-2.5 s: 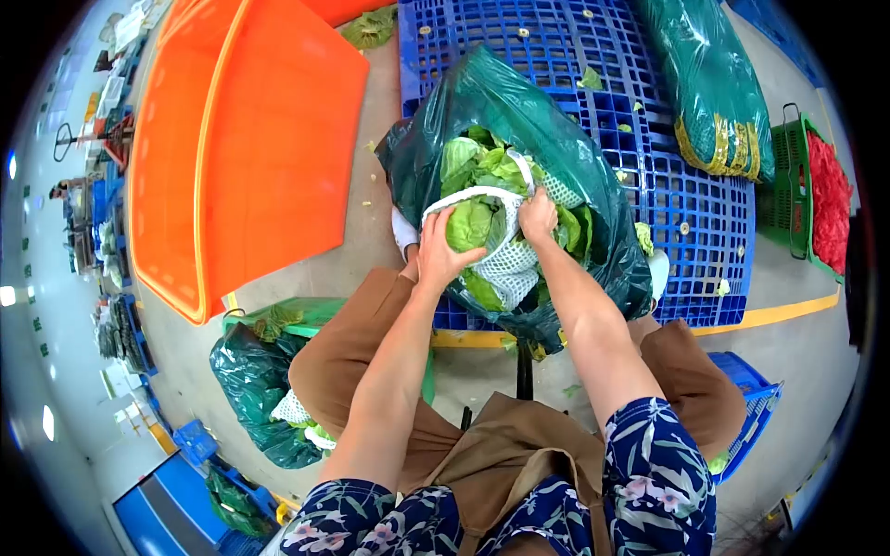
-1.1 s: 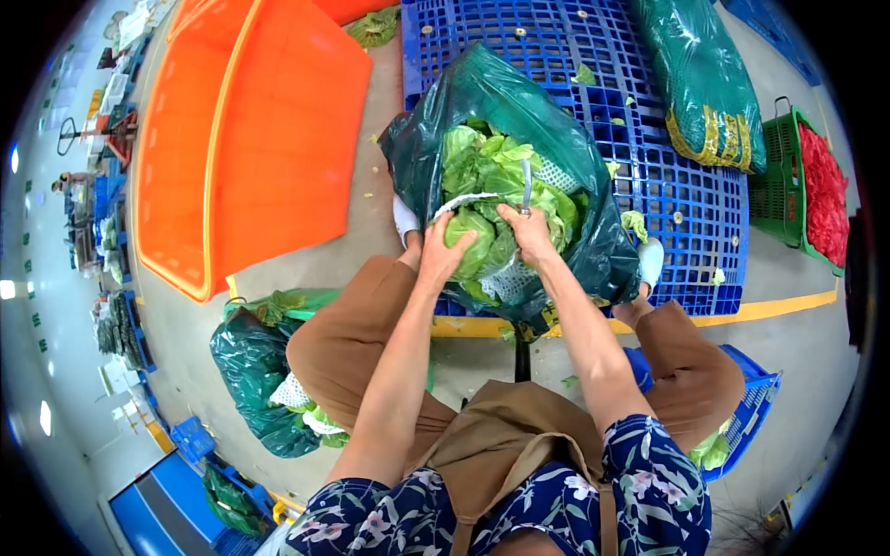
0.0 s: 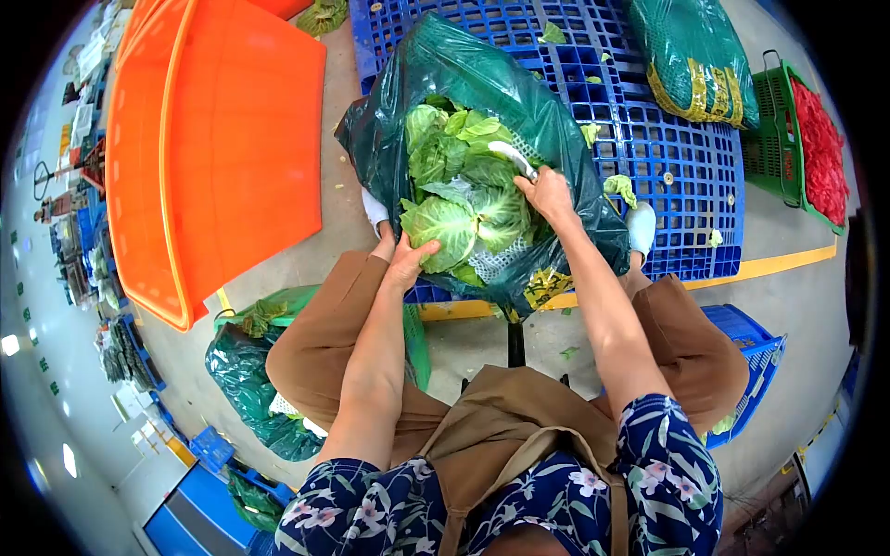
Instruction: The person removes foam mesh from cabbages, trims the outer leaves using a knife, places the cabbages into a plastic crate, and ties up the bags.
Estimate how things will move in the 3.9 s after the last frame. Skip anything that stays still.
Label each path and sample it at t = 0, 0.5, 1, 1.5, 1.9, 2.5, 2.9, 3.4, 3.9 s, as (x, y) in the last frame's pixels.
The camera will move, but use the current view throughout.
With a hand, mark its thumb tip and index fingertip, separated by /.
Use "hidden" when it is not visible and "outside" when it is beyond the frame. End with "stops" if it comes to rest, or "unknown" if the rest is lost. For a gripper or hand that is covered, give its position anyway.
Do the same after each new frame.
curved knife with wooden handle: (520, 161) (480, 240) (482, 242) (495, 246) (510, 252) (544, 264) hidden hidden hidden
green cabbage: (442, 232) (452, 235) (452, 229) (448, 228) (433, 241) (465, 292) (508, 344) (568, 284) (750, 451)
white foam mesh sleeve: (496, 252) (489, 186) (489, 186) (489, 186) (489, 186) hidden hidden hidden hidden
pale green cabbage leaf: hidden hidden hidden hidden hidden hidden (552, 431) (527, 480) (489, 264)
left hand: (439, 243)/(424, 218) (460, 248)/(425, 204) (464, 249)/(430, 203) (463, 237)/(426, 199) (428, 250)/(411, 214) (431, 330)/(414, 257) (547, 443)/(564, 447) (497, 497)/(494, 488) (507, 293)/(499, 261)
right hand: (518, 179)/(539, 180) (477, 266)/(487, 268) (480, 267)/(487, 259) (482, 247)/(482, 237) (499, 254)/(501, 245) (531, 271)/(506, 256) (574, 317)/(530, 276) (636, 313)/(567, 241) (737, 487)/(751, 454)

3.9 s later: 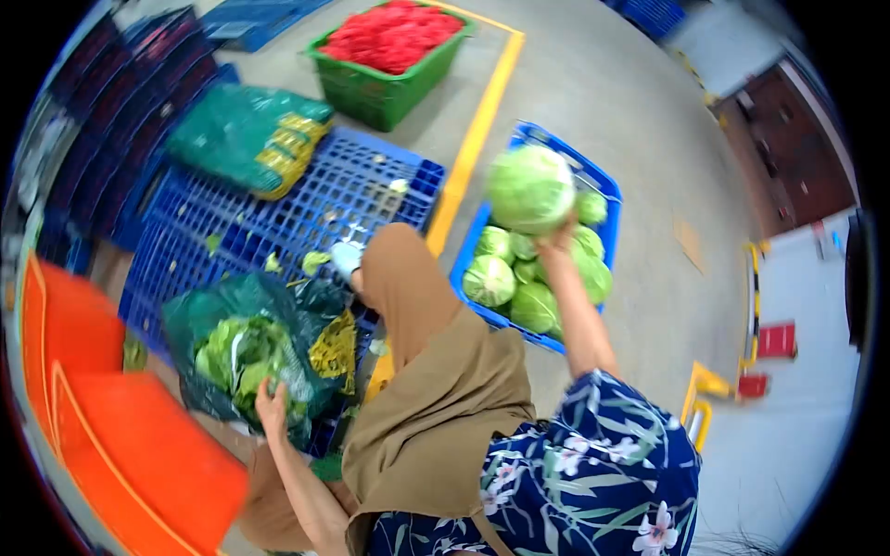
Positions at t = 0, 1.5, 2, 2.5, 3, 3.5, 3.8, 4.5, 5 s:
curved knife with wooden handle: hidden (249, 287) (251, 271) (229, 310) (246, 380) (253, 329) (258, 327) (257, 361) hidden
green cabbage: hidden (240, 311) (245, 299) (216, 346) (248, 377) (262, 380) (257, 380) stops
white foam mesh sleeve: (226, 322) (226, 322) (234, 299) (204, 344) (238, 365) (265, 357) (272, 357) (259, 348) (259, 348)
left hand: (283, 385)/(270, 378) (244, 321)/(248, 321) (229, 305)/(237, 312) (232, 355)/(209, 364) (265, 388)/(230, 390) (276, 393)/(239, 396) (265, 391)/(236, 390) (271, 384)/(231, 383) (274, 381)/(235, 377)
right hand: (570, 203)/(548, 184) (259, 299)/(253, 286) (254, 288)/(247, 277) (238, 335)/(227, 321) (254, 387)/(241, 370) (261, 338)/(266, 332) (263, 334)/(268, 327) (270, 365)/(269, 360) (267, 358)/(266, 355)

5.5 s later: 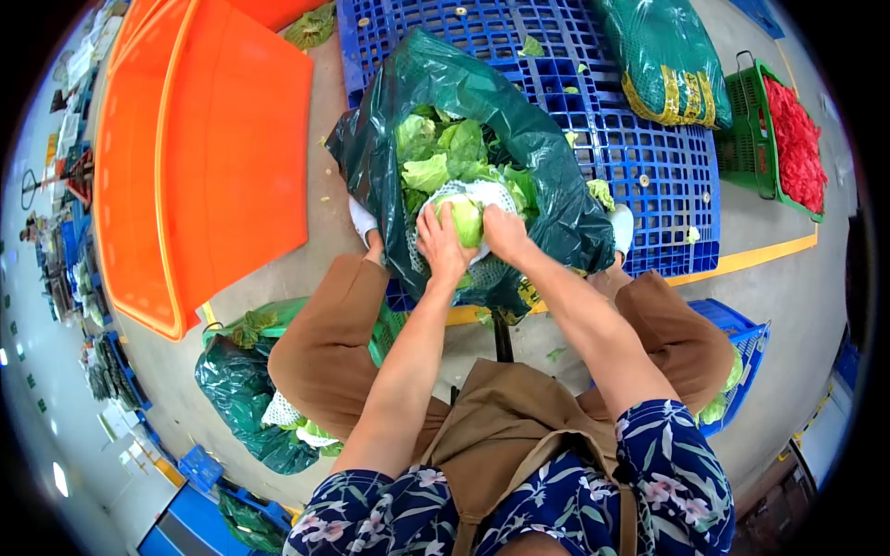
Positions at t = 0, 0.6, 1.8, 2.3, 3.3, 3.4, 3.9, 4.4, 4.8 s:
curved knife with wooden handle: hidden hidden (498, 212) (482, 222) hidden hidden (549, 292) (536, 225) (572, 303)
green cabbage: (462, 222) (457, 223) (450, 240) (458, 247) (527, 258) (539, 238) (482, 254) (446, 284) (463, 299)
white foam mesh sleeve: (488, 199) (488, 199) (488, 219) (494, 210) (448, 289) (445, 293) (435, 347) stops
large round cabbage leaf: hidden hidden hidden hidden hidden hidden (492, 223) (527, 205) (527, 205)
left hand: (474, 250)/(449, 206) (465, 250)/(440, 206) (463, 269)/(429, 230) (458, 263)/(436, 238) (524, 318)/(511, 245) (506, 313)/(476, 243) (426, 303)/(463, 232) (398, 295)/(452, 262) (430, 309)/(487, 281)
right hand: (491, 223)/(493, 218) (491, 233)/(492, 227) (510, 227)/(510, 222) (476, 238)/(481, 218) (560, 246)/(521, 234) (569, 243)/(526, 229) (551, 258)/(538, 212) (515, 232)/(515, 232) (535, 337)/(541, 285)

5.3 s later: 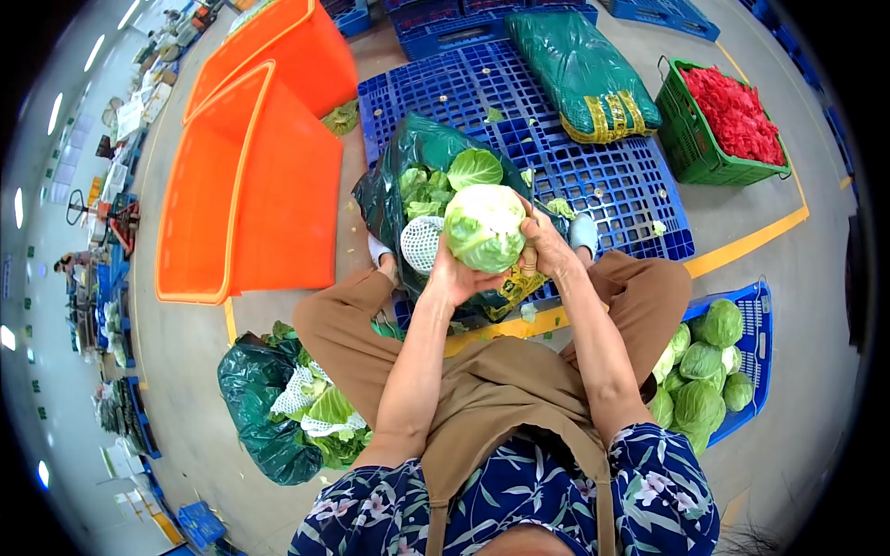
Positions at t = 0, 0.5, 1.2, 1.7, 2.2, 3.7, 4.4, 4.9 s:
curved knife with wooden handle: (528, 250) (506, 209) (493, 253) (469, 258) (477, 254) (556, 226) (580, 271) (584, 308)
green cabbage: (485, 228) (465, 247) (453, 234) (455, 234) (455, 236) (473, 240) (532, 272) (553, 305)
left hand: (454, 222)/(492, 233) (423, 234)/(467, 221) (397, 235)/(445, 216) (399, 236)/(447, 216) (399, 233)/(447, 215) (415, 226)/(465, 214) (492, 226)/(534, 234) (536, 255)/(569, 260)
right hand: (526, 222)/(506, 193) (509, 225)/(513, 225) (501, 280)/(512, 282) (476, 286)/(486, 276) (514, 266)/(506, 254) (535, 240)/(534, 237) (597, 276)/(604, 292) (597, 318)/(608, 324)

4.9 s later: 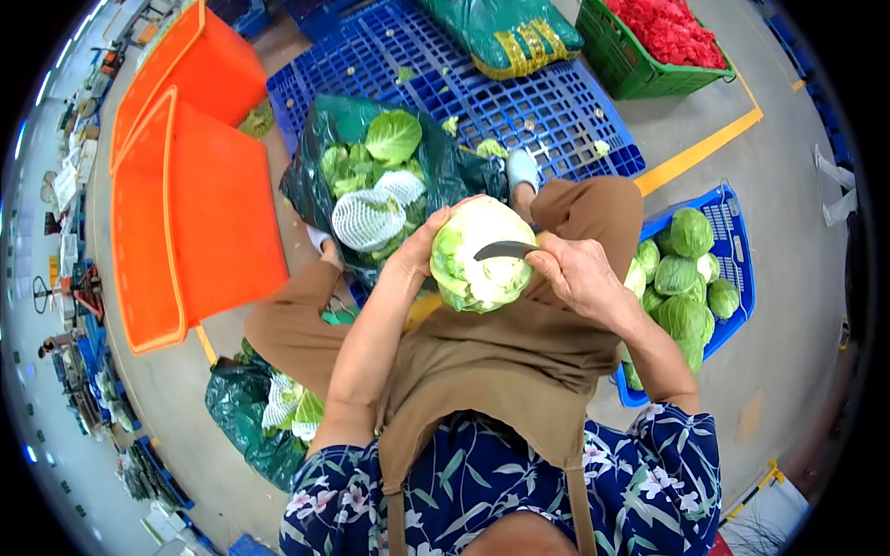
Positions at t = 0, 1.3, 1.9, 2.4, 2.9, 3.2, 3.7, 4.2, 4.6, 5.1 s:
curved knife with wooden handle: (515, 250) (452, 289) (493, 190) (685, 251) (748, 282) (635, 74) (367, 99) (380, 108) (396, 127) (397, 143)
green cabbage: (483, 254) (454, 296) (389, 243) (727, 294) (718, 277) hidden hidden hidden hidden hidden
green cabbage: hidden hidden hidden hidden hidden hidden (349, 119) (361, 125) (364, 118) (337, 142)
white foam mesh sleeve: hidden hidden hidden hidden hidden hidden (349, 119) (361, 125) (364, 116) (352, 137)
large round cabbage leaf: (394, 136) (394, 136) (394, 136) (394, 136) (394, 136) (394, 136) (414, 103) (431, 79) stops
left hand: (447, 206)/(493, 202) (414, 259)/(451, 264) (335, 222)/(385, 201) (556, 170)/(557, 150) (367, 163)/(369, 162) (343, 150)/(347, 146) (335, 107)/(336, 112) (348, 118)/(348, 126) (351, 104)/(351, 118) (334, 152)/(316, 131)
right hand: (529, 258)/(548, 261) (451, 311)/(458, 282) (465, 232)/(470, 188) (738, 314)/(719, 293) (730, 264)/(729, 278) (606, 85)/(609, 81) (362, 119)/(360, 109) (383, 120)/(385, 114) (386, 118)/(387, 114) (382, 133)/(371, 130)

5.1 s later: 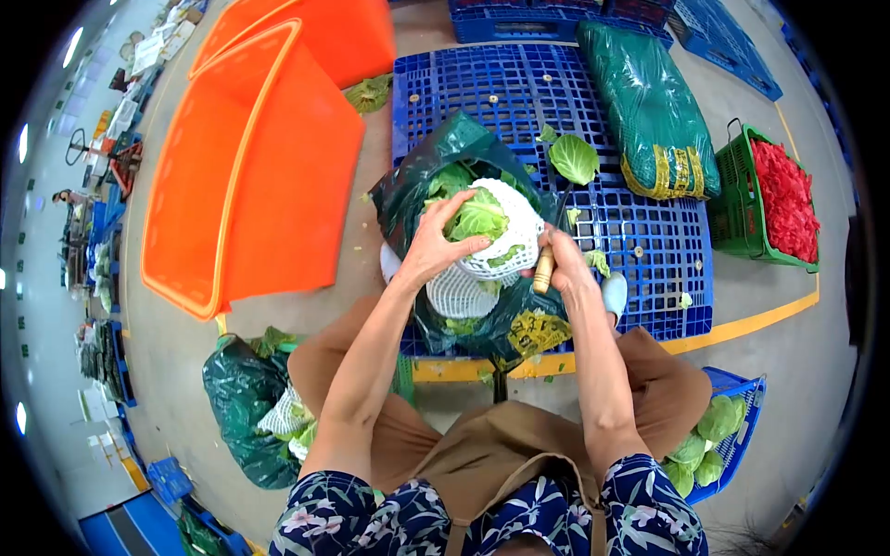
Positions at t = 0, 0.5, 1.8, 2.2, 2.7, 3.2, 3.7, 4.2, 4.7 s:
curved knife with wooden handle: (547, 257) (489, 282) (516, 303) (499, 326) (498, 298) (504, 286) (492, 288) (486, 283) (487, 269)
green cabbage: (489, 227) (454, 286) (467, 282) (470, 298) (467, 288) (458, 284) (459, 289) (462, 284) (469, 279)
white foam mesh sleeve: (509, 231) (460, 305) (470, 300) (465, 312) (474, 311) (467, 303) (466, 317) (466, 314) (470, 305)
left hand: (488, 247)/(471, 198) (444, 287)/(442, 267) (469, 320)/(452, 300) (486, 355)/(479, 338) (478, 311)/(462, 264) (478, 300)/(454, 266) (475, 314)/(435, 272) (477, 309)/(440, 266) (486, 304)/(454, 262)
right hand: (539, 239)/(524, 222) (468, 293)/(481, 281) (501, 280)/(509, 293) (493, 304)/(503, 301) (503, 312)/(504, 312) (491, 298)/(493, 284) (494, 303)/(497, 287) (492, 304)/(497, 299) (493, 292)/(499, 287)

